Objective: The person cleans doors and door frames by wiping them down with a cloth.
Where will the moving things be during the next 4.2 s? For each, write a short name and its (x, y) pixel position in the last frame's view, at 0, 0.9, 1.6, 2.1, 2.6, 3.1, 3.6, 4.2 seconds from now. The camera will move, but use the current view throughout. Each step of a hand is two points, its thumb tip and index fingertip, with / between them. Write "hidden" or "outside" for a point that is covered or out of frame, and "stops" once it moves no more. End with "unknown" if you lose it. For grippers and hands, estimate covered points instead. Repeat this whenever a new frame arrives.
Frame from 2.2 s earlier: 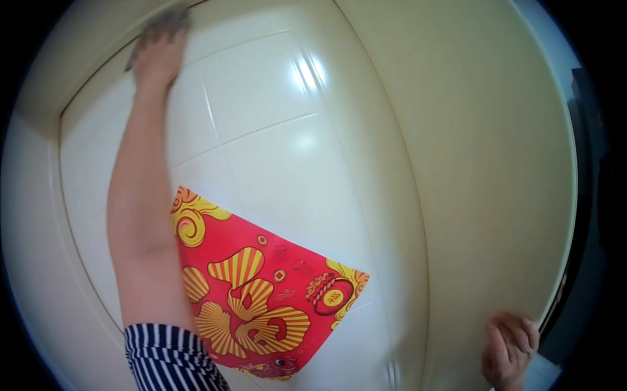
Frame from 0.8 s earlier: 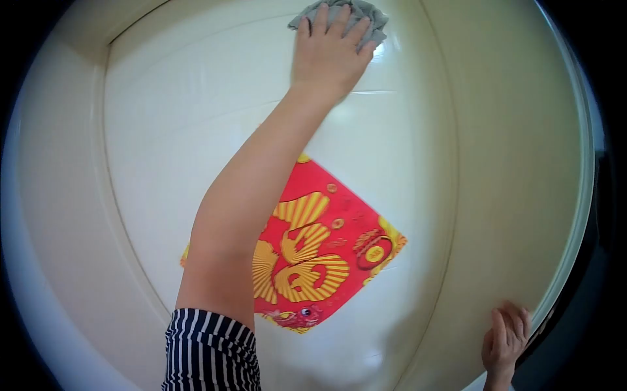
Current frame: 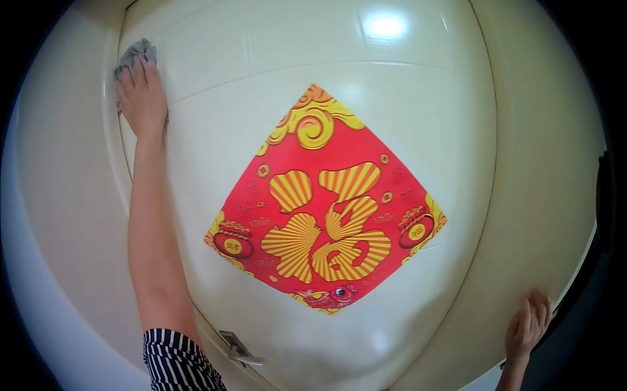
gray cleaning cloth: (137, 61) (471, 64) (162, 45) (181, 27) (440, 78) (371, 30) (427, 47) (424, 113)
left hand: (153, 63)/(137, 55) (495, 103)/(492, 73) (180, 54)/(164, 36) (202, 37)/(186, 18) (463, 105)/(472, 71) (405, 49)/(408, 11) (474, 77)/(468, 42) (432, 129)/(434, 102)
right hand: (526, 314)/(527, 299) (522, 318)/(521, 302) (525, 316)/(526, 299) (522, 316)/(523, 302) (524, 320)/(522, 308) stops

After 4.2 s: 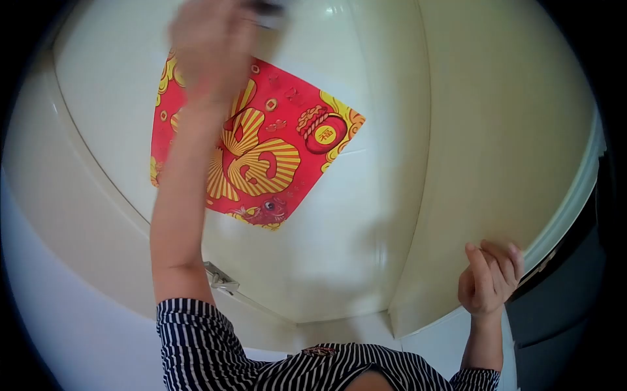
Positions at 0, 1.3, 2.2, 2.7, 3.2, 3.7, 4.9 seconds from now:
gray cleaning cloth: (257, 15) (252, 114) (283, 202) (178, 84) (152, 153) (152, 162) (139, 81)
left hand: (271, 25)/outside (263, 137)/(275, 126) (290, 227)/(302, 213) (220, 93)/(205, 66) (181, 152)/(159, 140) (170, 171)/(152, 157) (167, 69)/(145, 51)
right hand: (481, 263)/(474, 245) (482, 262)/(471, 242) (481, 262)/(472, 240) (481, 260)/(470, 240) (482, 261)/(472, 245) (482, 265)/(470, 252) (467, 261)/(457, 245)

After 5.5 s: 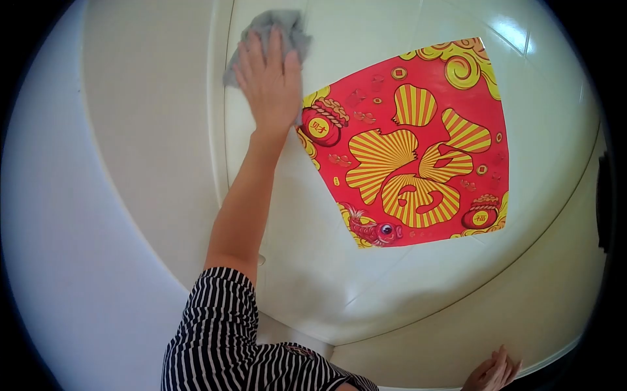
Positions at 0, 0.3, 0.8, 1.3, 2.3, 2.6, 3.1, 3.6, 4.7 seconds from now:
gray cleaning cloth: (269, 44) (254, 132) (322, 188) (422, 142) (257, 141) (261, 177) outside (503, 27) (517, 11)
left hand: (298, 57)/(280, 30) (275, 143)/(254, 124) (332, 209)/(337, 195) (427, 187)/(451, 166) (268, 154)/(255, 134) (263, 184)/(256, 166) outside (551, 80)/(553, 49) unknown
right hand: (503, 354)/(503, 344) (502, 355)/(504, 344) (501, 356)/(504, 345) (500, 357)/(504, 346) (499, 357)/(504, 348) (497, 362)/(503, 350) (495, 367)/(501, 353) (496, 369)/(501, 357) (495, 365)/(504, 352)

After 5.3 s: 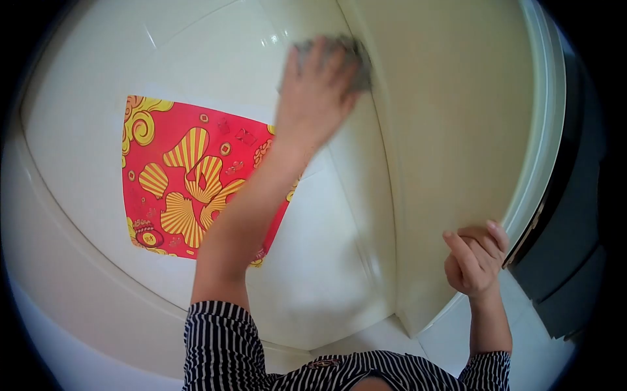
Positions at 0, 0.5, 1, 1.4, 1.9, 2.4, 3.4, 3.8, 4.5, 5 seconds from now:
gray cleaning cloth: (331, 64) (342, 103) (310, 14) (344, 102) (138, 38) (60, 198) (125, 244) (196, 290) (152, 273) (185, 278)
left hand: (354, 92)/(354, 61) (340, 121)/(352, 106) (332, 11)/outside (354, 129)/(360, 102) (161, 27)/(136, 12) (73, 190)/(59, 192) (101, 215)/(84, 206) (203, 288)/(190, 288) (137, 256)/(125, 247) (190, 277)/(179, 277)
right hand: (462, 248)/(452, 233) (458, 247)/(447, 232) (460, 246)/(449, 232) (461, 248)/(450, 233) (464, 253)/(452, 237) (444, 265)/(439, 249) (454, 247)/(452, 233) (462, 246)/(459, 229) (457, 239)/(462, 227) (457, 260)/(452, 243)

